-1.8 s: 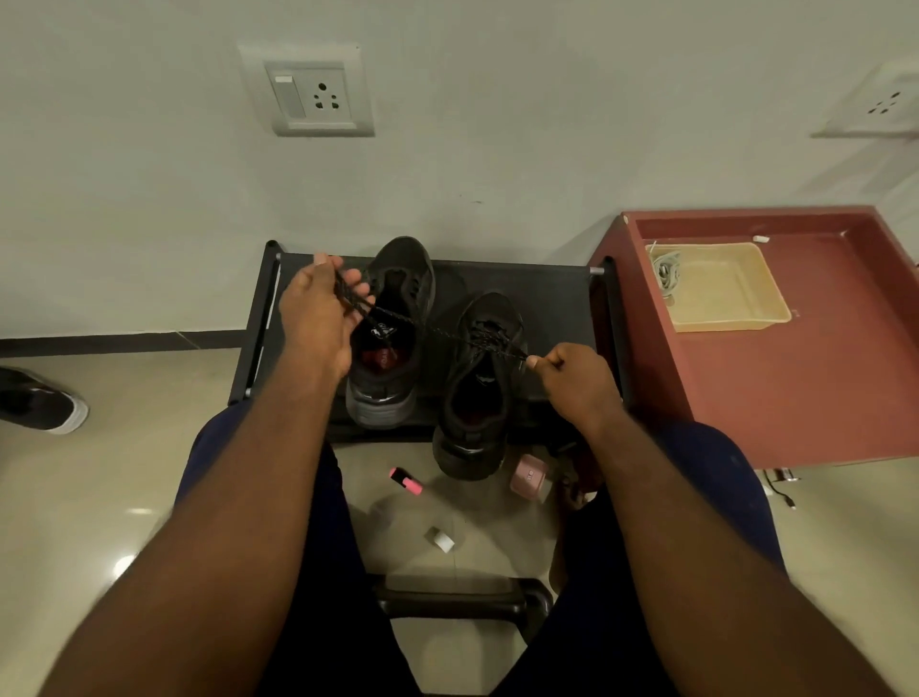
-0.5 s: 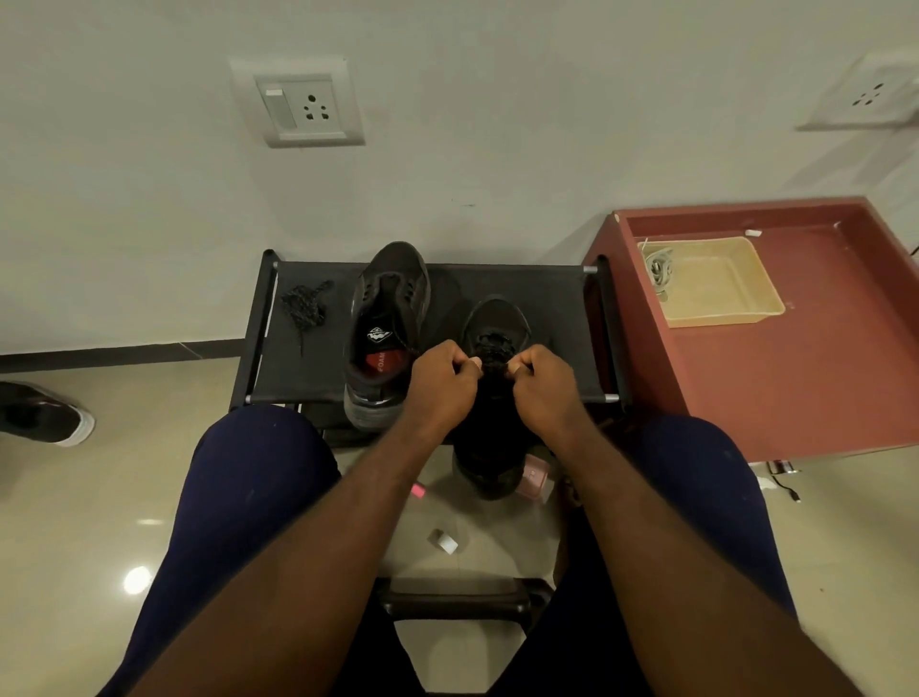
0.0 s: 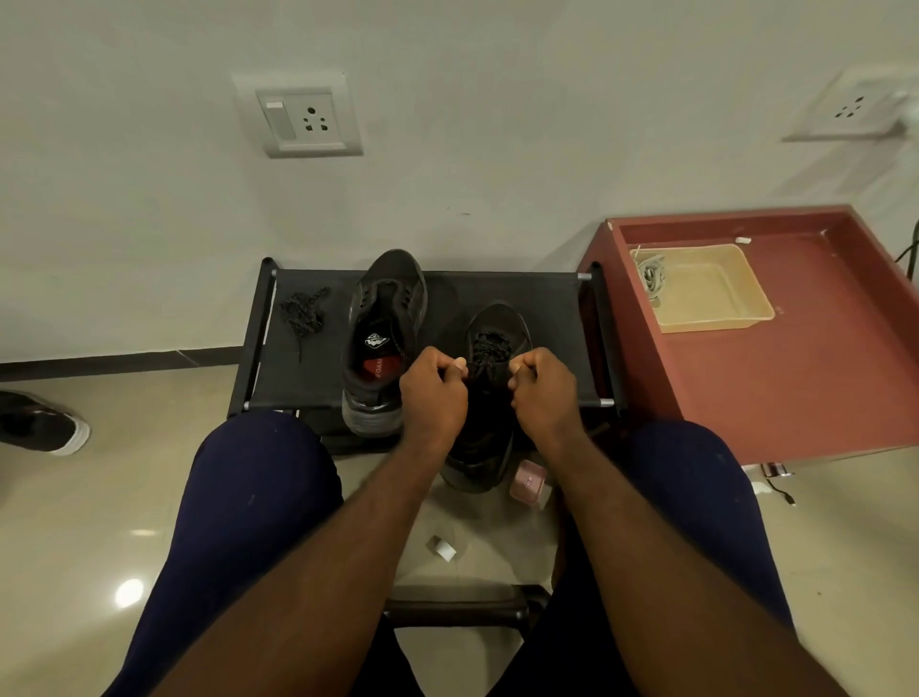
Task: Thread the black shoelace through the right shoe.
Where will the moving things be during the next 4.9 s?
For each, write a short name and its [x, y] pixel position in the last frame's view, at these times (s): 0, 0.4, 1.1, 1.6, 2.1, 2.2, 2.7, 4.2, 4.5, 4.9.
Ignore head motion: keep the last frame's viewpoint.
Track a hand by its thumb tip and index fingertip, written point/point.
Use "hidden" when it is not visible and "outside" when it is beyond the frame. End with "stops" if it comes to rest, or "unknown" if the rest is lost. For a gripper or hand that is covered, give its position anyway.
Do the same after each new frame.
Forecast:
black shoelace: [490, 359] [505, 322] [477, 341] [490, 343] [498, 345] [502, 334] [492, 341] [495, 342] [495, 346] [488, 343]
left hand: [455, 361]/[459, 373] [527, 349]/[511, 299] [474, 301]/[480, 293] [464, 349]/[459, 356] [476, 333]/[482, 335] [485, 337]/[494, 340] [487, 340]/[501, 348] [505, 336]/[485, 292] [493, 344]/[475, 360] [480, 322]/[468, 342]
right hand: [520, 367]/[511, 373] [528, 323]/[517, 310] [491, 348]/[475, 331] [509, 328]/[494, 337] [514, 324]/[513, 326] [501, 330]/[496, 337] [501, 353]/[504, 363] [508, 345]/[501, 356] [507, 346]/[499, 354] [501, 340]/[497, 352]

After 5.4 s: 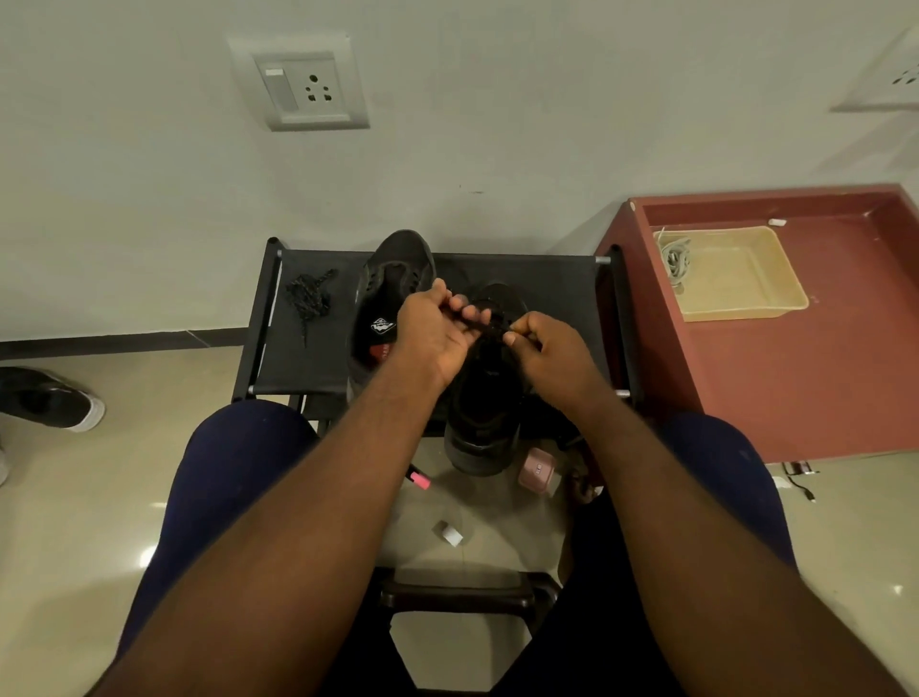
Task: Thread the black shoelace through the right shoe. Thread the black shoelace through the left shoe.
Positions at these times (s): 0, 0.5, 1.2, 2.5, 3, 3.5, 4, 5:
black sneaker (right foot): [485, 382] [485, 382] [485, 382] [545, 316] stops
black sneaker (left foot): [389, 310] [389, 310] [389, 310] [389, 310] [377, 330] [385, 329] [420, 352] [420, 360]
black shoelace: [492, 331] [488, 340] [492, 331] [545, 289] stops
black shoelace: [306, 296] [306, 296] [306, 296] [306, 296] [306, 296] [306, 296] [306, 296] [370, 349]
left hand: [446, 286]/[453, 294] [419, 290]/[429, 308] [457, 329]/[451, 295] [540, 349]/[522, 350] [343, 321]/[356, 344] [322, 344]/[321, 342] [315, 345]/[308, 350] [348, 299]/[343, 318]
right hand: [508, 333]/[510, 345] [523, 360]/[531, 377] [538, 340]/[550, 334] [570, 339]/[561, 318] [419, 350]/[440, 320] [413, 357]/[424, 351] [449, 376]/[458, 360] [447, 391]/[432, 412]

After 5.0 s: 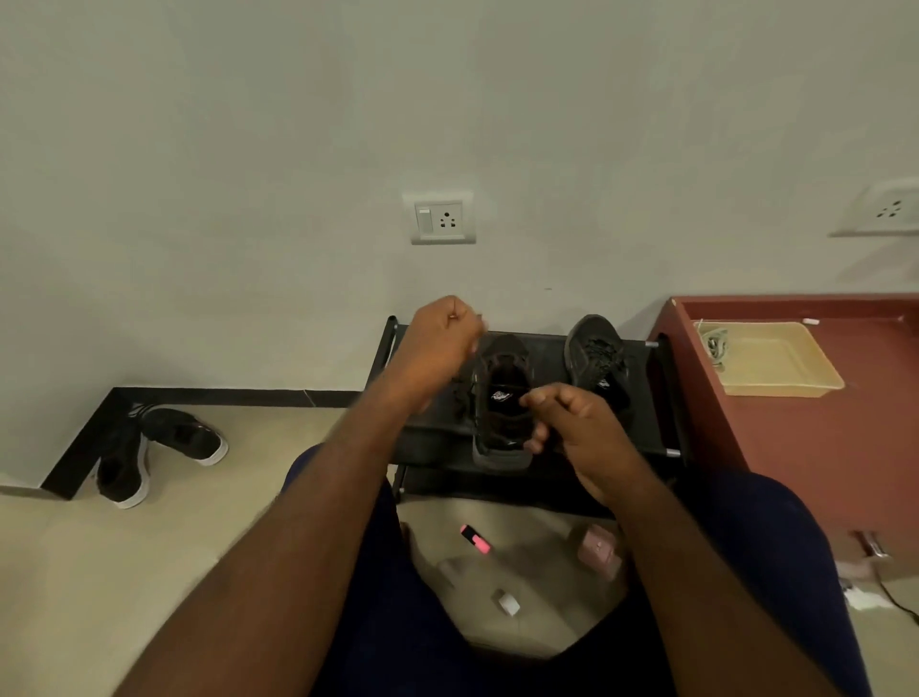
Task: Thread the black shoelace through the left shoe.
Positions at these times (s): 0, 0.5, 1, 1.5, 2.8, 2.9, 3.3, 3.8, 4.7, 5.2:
black sneaker (left foot): [503, 400] [503, 400] [503, 400] [503, 400] [503, 400] [503, 400] [503, 400] [503, 400] [506, 404] [488, 426]
black shoelace: [471, 377] [514, 413] [513, 419] [502, 417] [529, 433] [527, 420] [525, 431] [511, 410] [568, 372] [553, 380]
left hand: [477, 323]/[474, 332] [513, 363]/[513, 393] [520, 398]/[528, 416] [470, 388]/[488, 407] [533, 432]/[530, 449] [513, 405]/[513, 432] [531, 416]/[536, 432] [395, 367]/[411, 380] [536, 336]/[528, 346] [460, 419]/[466, 417]
right hand: [530, 393]/[519, 407] [556, 403]/[547, 416] [538, 410]/[531, 421] [531, 432]/[532, 429] [529, 412]/[528, 426] [533, 414]/[535, 431] [530, 433]/[522, 446] [563, 422]/[558, 435] [575, 360]/[579, 344] [543, 389]/[538, 391]

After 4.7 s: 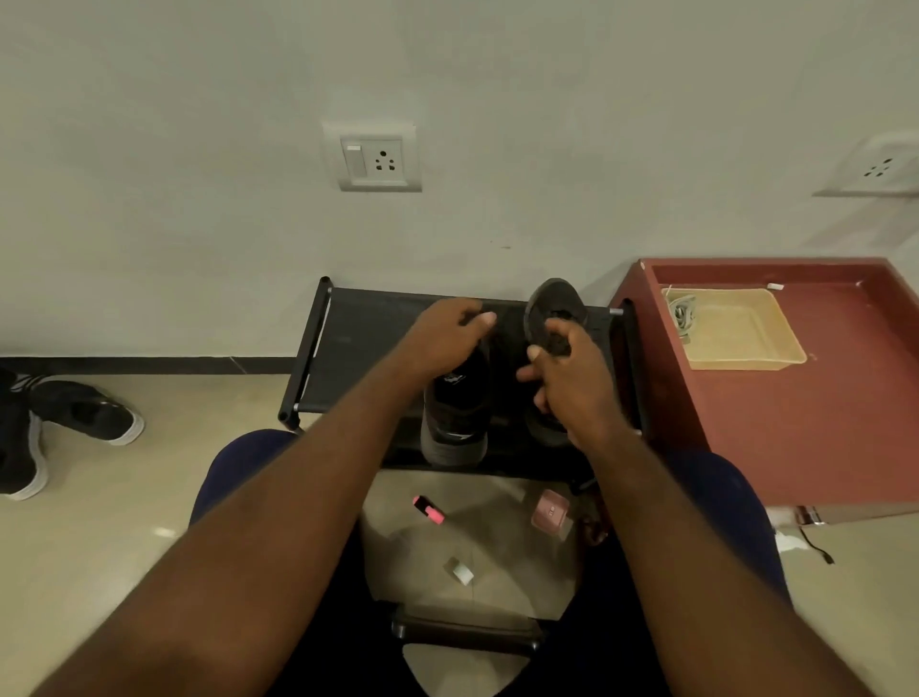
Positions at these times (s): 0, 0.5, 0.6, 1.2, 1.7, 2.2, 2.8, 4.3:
black sneaker (left foot): [458, 388] [438, 409] [435, 426] [438, 423] [440, 425] [440, 426] [440, 425] [434, 428]
black shoelace: [528, 352] [511, 360] [500, 358] [479, 344] [460, 360] [457, 371] [457, 371] [435, 368]
left hand: [493, 317]/[483, 326] [405, 411]/[412, 406] [399, 428]/[411, 416] [418, 424]/[416, 392] [430, 419]/[436, 374] [433, 422]/[436, 370] [428, 422]/[431, 368] [417, 400]/[412, 373]
right hand: [538, 345]/[542, 325] [500, 378]/[494, 380] [490, 376]/[488, 399] [484, 351]/[483, 374] [461, 360]/[456, 354] [458, 368]/[455, 371] [455, 371]/[453, 374] [431, 364]/[434, 371]

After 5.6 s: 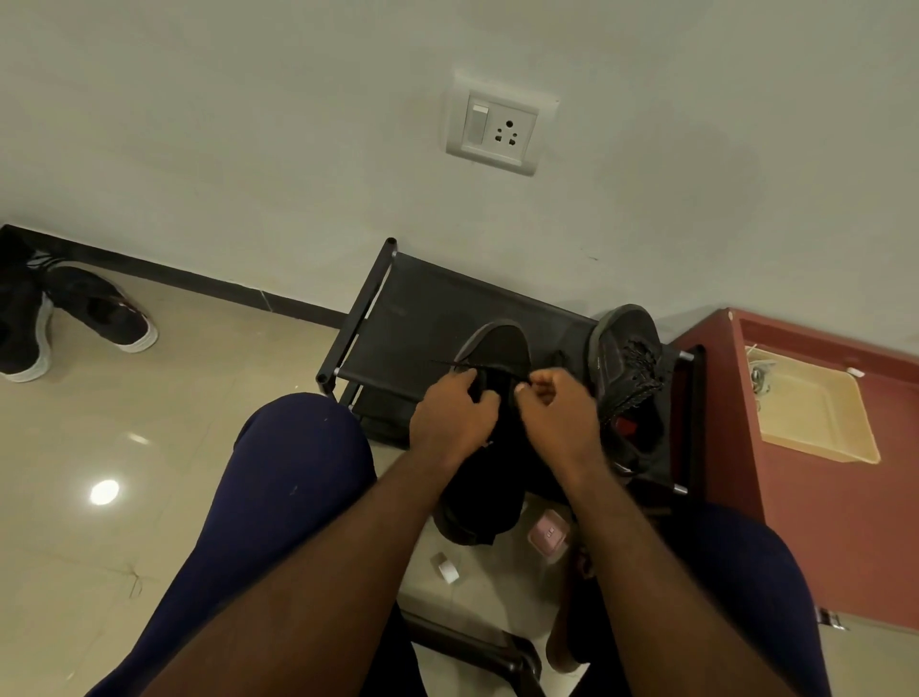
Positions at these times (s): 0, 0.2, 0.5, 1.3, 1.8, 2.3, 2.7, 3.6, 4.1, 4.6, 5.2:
black sneaker (left foot): [485, 434] [482, 431] [481, 432] [482, 434] [481, 432] [481, 434] [481, 432] [489, 434] [488, 433] [485, 427] [482, 415]
black shoelace: [503, 371] [488, 368] [487, 369] [501, 369] [472, 325] [503, 371] [499, 358] [532, 355] [508, 362] [481, 338] [497, 349]
left hand: [488, 390]/[474, 368] [476, 370]/[474, 388] [468, 353]/[460, 371] [495, 372]/[473, 376] [415, 222]/[426, 234] [485, 363]/[464, 358] [486, 322]/[490, 339] [494, 357]/[480, 350] [486, 351]/[474, 356] [457, 316]/[462, 325] [449, 303]/[459, 319]
right hand: [521, 386]/[527, 377] [492, 429]/[500, 399] [518, 446]/[517, 390] [504, 426]/[511, 381] [507, 427]/[511, 381] [506, 429]/[510, 383] [500, 427]/[513, 378] [563, 350]/[553, 345] [526, 373]/[535, 358] [524, 371]/[542, 357] [541, 365]/[544, 380]

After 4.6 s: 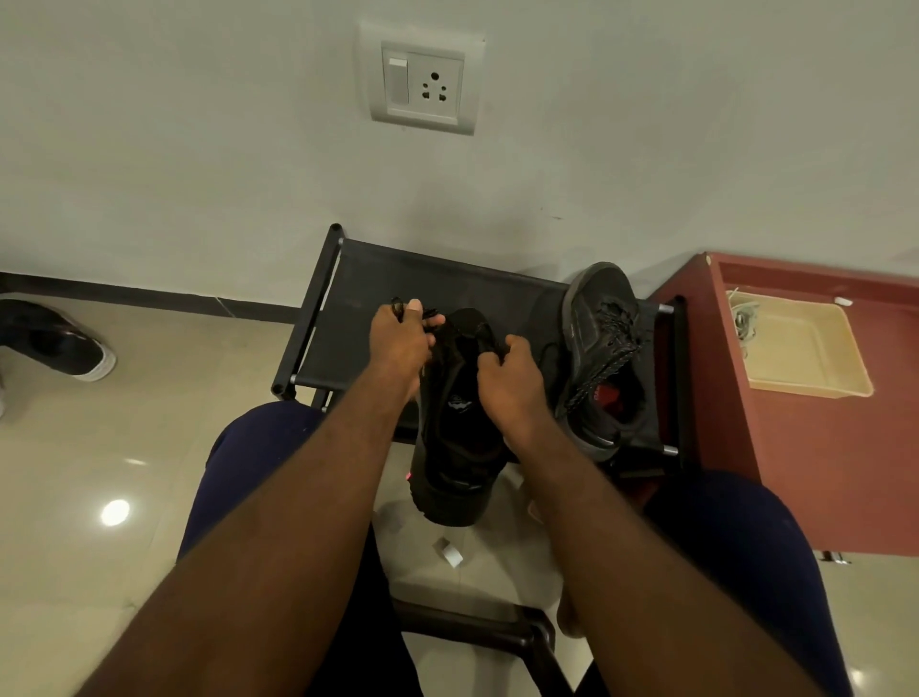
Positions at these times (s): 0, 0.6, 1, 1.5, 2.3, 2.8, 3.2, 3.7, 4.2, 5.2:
black shoelace: [442, 323] [463, 331] [460, 333] [447, 326] [558, 110] [490, 335] [473, 327] [475, 324] [490, 329] outside
left hand: [412, 303]/[420, 312] [400, 291]/[415, 306] [402, 290]/[414, 323] [399, 260]/[391, 299] outside [390, 226]/[413, 225] [476, 350]/[463, 365] [464, 355]/[453, 361] [421, 295]/[425, 283] unknown
right hand: [491, 353]/[511, 334] [513, 341]/[518, 356] [510, 356]/[507, 361] [531, 285]/[523, 295] outside [562, 228]/[554, 242] [489, 332]/[489, 331] [489, 320]/[490, 326] [516, 266]/[514, 282] unknown

